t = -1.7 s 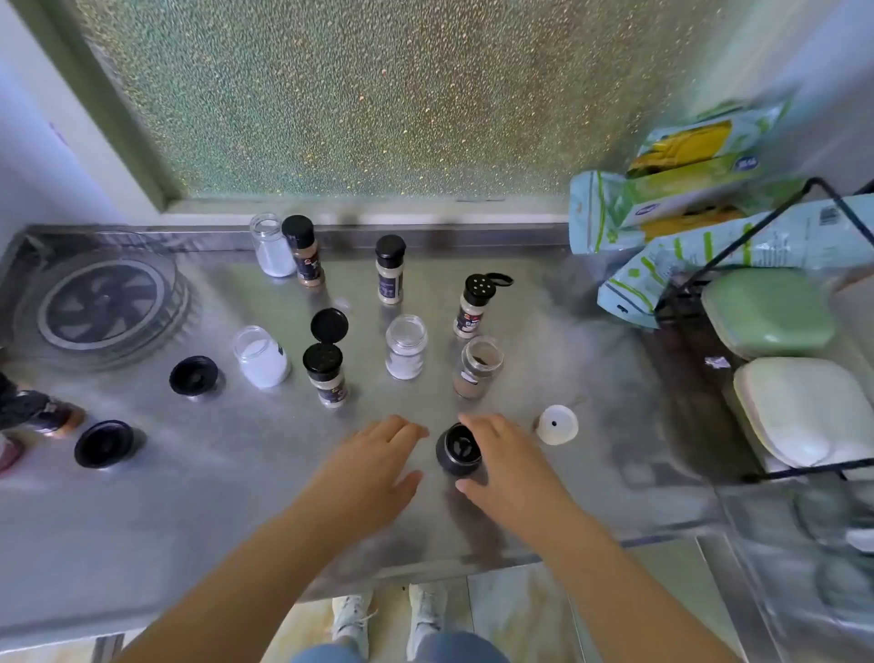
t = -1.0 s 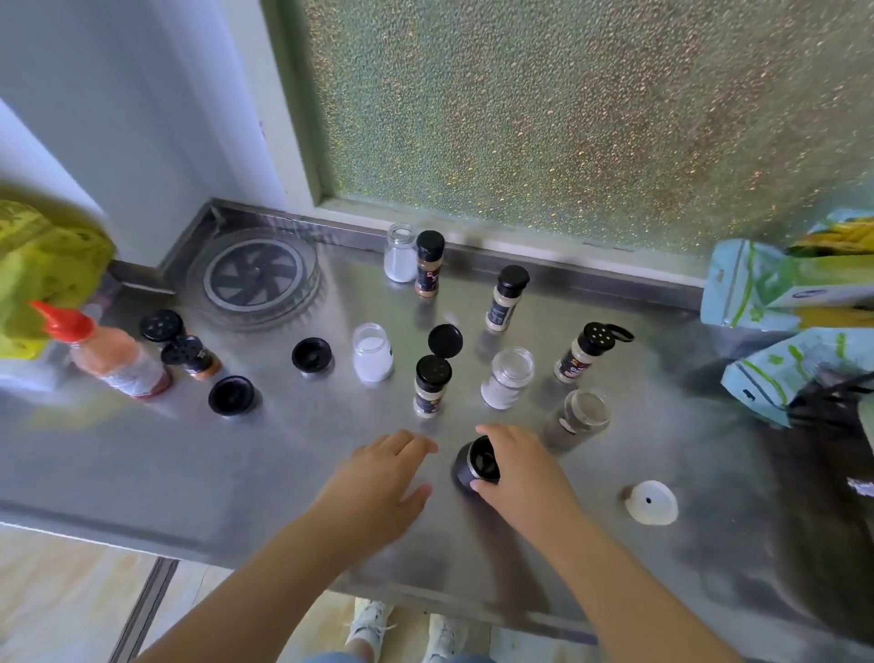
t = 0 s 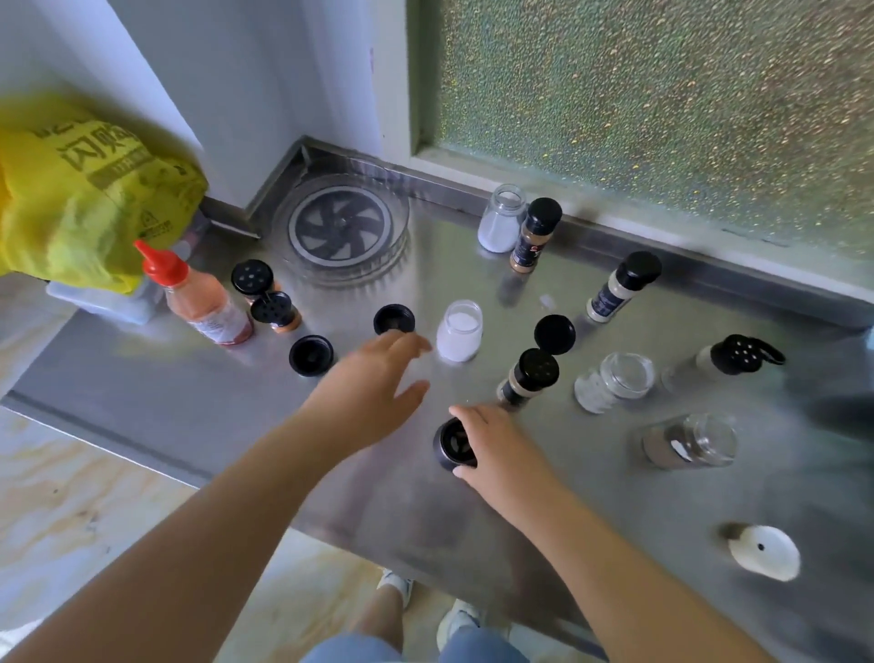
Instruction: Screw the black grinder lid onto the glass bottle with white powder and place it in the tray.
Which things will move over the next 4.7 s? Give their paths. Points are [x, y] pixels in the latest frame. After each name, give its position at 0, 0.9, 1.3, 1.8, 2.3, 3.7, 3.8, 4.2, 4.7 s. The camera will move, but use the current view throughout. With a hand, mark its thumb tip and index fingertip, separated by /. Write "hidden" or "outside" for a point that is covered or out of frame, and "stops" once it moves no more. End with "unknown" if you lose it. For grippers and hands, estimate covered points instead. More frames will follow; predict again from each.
black grinder lid: [453, 444] [452, 396] [530, 254] [539, 267] [658, 205] outside outside outside outside
glass grinder bottle with white powder: [501, 220] [501, 220] [501, 220] [502, 221] [481, 175] [620, 329] [627, 330] [640, 322] [686, 339]
left hand: [427, 380]/[429, 342] [462, 264]/[459, 236] [499, 240]/[479, 187] [514, 232]/[498, 198] [520, 240]/[533, 131] [712, 423]/[775, 206] [719, 418]/[791, 227] [756, 416]/[775, 222] [807, 432]/[783, 263]
right hand: [451, 461]/[448, 401] [445, 426]/[450, 362] [510, 280]/[531, 206] [518, 293]/[543, 218] [599, 255]/[618, 131] [843, 331]/[802, 216] unknown

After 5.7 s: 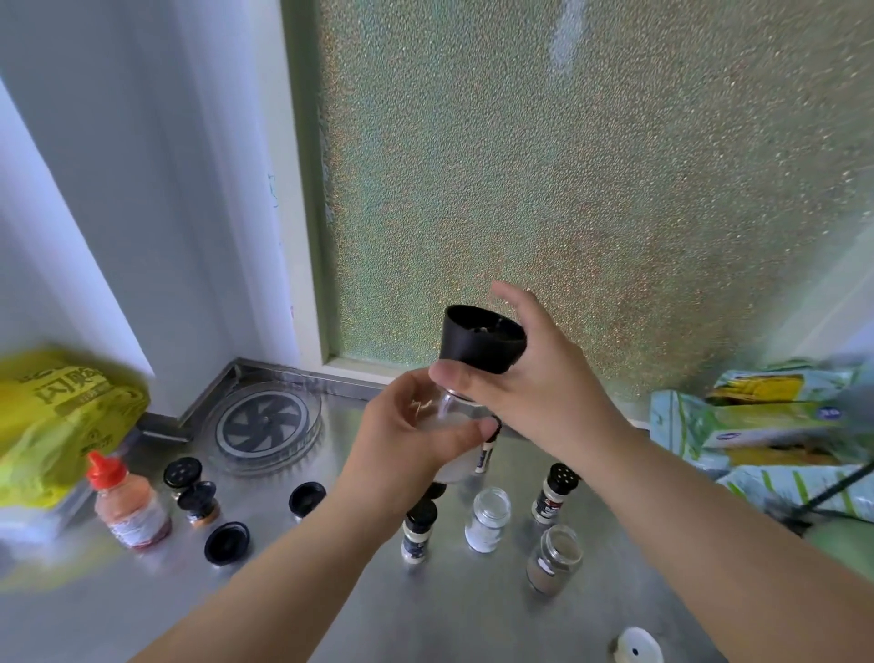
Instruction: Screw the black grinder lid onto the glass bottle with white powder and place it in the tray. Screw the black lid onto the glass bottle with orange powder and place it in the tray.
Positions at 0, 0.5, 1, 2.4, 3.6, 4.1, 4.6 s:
black grinder lid: [479, 344] [464, 341] [428, 335] [357, 336] [240, 397] stops
glass grinder bottle with white powder: [455, 435] [444, 436] [424, 432] [351, 426] [241, 431] stops
left hand: [493, 430]/[468, 380] [482, 426]/[461, 371] [457, 423]/[443, 365] [375, 414]/[371, 362] [194, 408]/[200, 395] [162, 441]/[171, 425] [133, 511]/[135, 489]
right hand: [427, 379]/[484, 275] [420, 392]/[440, 316] [402, 401]/[402, 334] [314, 385]/[320, 357] [231, 426]/[238, 413] [247, 458]/[223, 438] [179, 501]/[157, 462]

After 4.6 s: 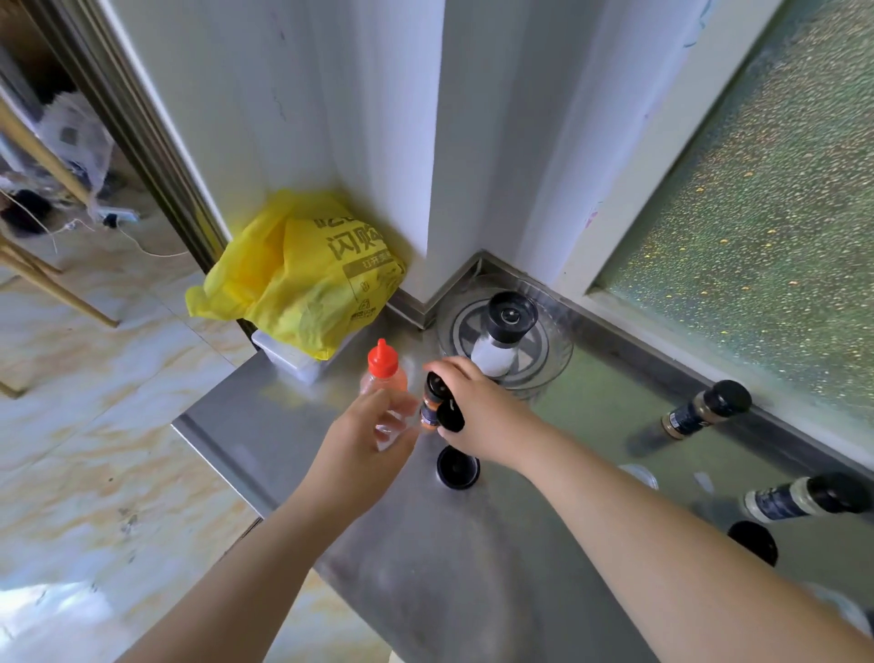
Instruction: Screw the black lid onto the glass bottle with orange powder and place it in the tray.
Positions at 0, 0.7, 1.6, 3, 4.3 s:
black-lidded bottle of orange powder: [436, 403] [437, 401] [558, 403] [762, 517] [833, 561]
left hand: [413, 428]/[424, 409] [427, 431]/[435, 374] [581, 457]/[573, 372] [763, 479]/[762, 458] outside/[778, 461]
right hand: [440, 419]/[424, 366] [438, 413]/[432, 364] [531, 414]/[541, 337] [718, 518]/[771, 456] [786, 541]/[761, 485]

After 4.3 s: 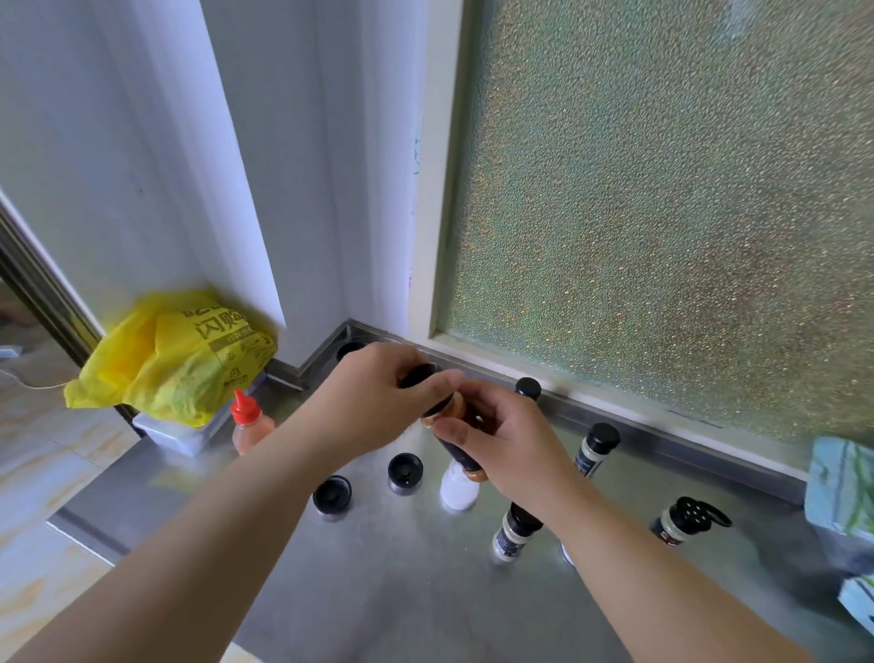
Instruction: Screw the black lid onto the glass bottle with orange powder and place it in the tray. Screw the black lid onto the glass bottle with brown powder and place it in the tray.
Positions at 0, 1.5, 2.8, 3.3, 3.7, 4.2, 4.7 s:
black-lidded bottle of orange powder: [453, 427] [481, 423] [424, 427] [382, 393] stops
left hand: [466, 374]/[434, 385] [454, 395]/[475, 333] [429, 387]/[420, 386] [382, 379]/[376, 351] [357, 393]/[363, 372] [383, 412]/[389, 389] [486, 416]/[491, 394]
right hand: [430, 423]/[429, 401] [461, 407]/[457, 386] [408, 422]/[411, 398] [372, 396]/[381, 371] [378, 396]/[377, 378] [402, 401]/[413, 373] [515, 412]/[520, 371]

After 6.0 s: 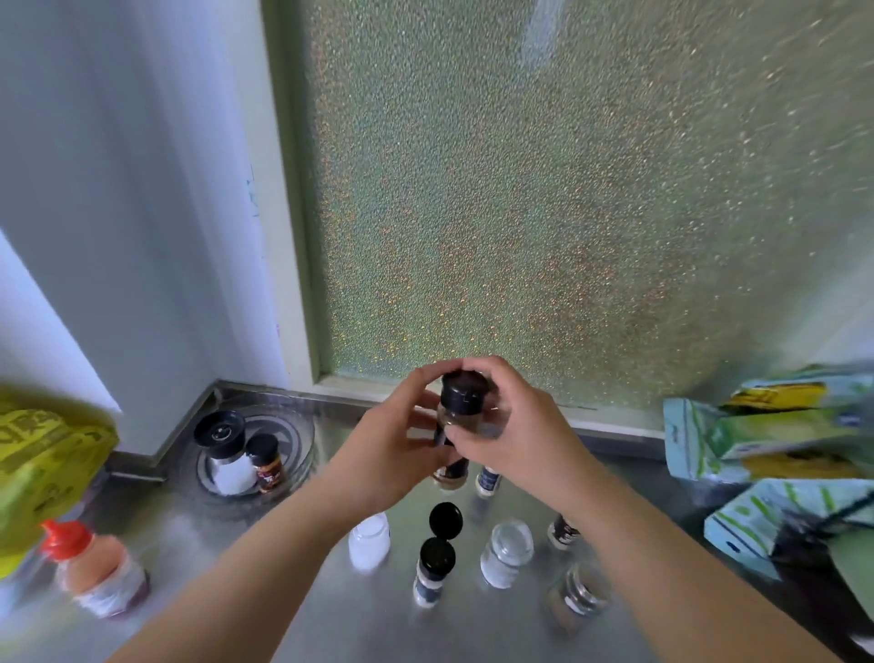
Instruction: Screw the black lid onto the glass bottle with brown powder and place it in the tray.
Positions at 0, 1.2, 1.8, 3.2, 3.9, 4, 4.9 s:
black-lidded bottle of brown powder: [457, 429] [490, 475] [484, 486] [463, 491] [431, 481] [404, 475] [284, 427]
left hand: [457, 449]/[466, 365] [495, 451]/[492, 359] [508, 447]/[489, 410] [492, 454]/[475, 414] [456, 436]/[441, 410] [430, 436]/[416, 404] [242, 451]/[242, 427]
right hand: [443, 433]/[452, 365] [468, 488]/[478, 412] [464, 498]/[472, 408] [449, 495]/[457, 403] [414, 492]/[405, 415] [388, 489]/[383, 423] [283, 440]/[276, 430]

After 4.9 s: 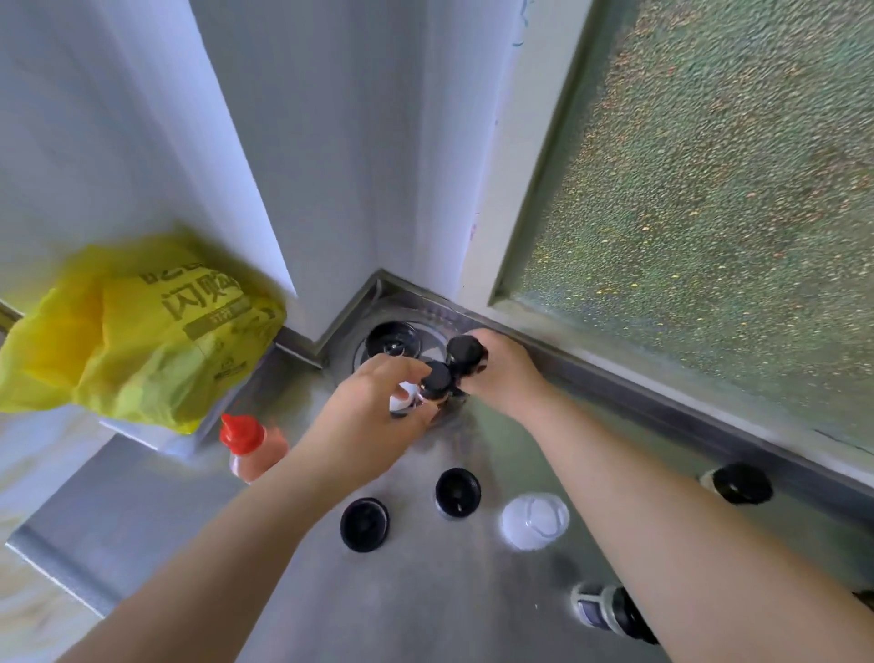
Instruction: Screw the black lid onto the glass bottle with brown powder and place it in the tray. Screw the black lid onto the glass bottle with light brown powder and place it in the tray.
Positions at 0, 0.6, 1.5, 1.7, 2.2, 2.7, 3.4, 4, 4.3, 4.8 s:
black-lidded bottle of brown powder: [463, 364] [471, 381] stops
black-lidded bottle of light brown powder: [714, 506] [714, 506] [836, 519] outside outside outside outside outside outside outside
left hand: [431, 399]/[433, 365] [559, 424]/[561, 391] [803, 515]/[866, 458] outside outside outside outside outside outside outside
right hand: [460, 378]/[452, 363] [567, 426]/[573, 377] [802, 501]/[853, 400] outside outside outside outside outside outside outside

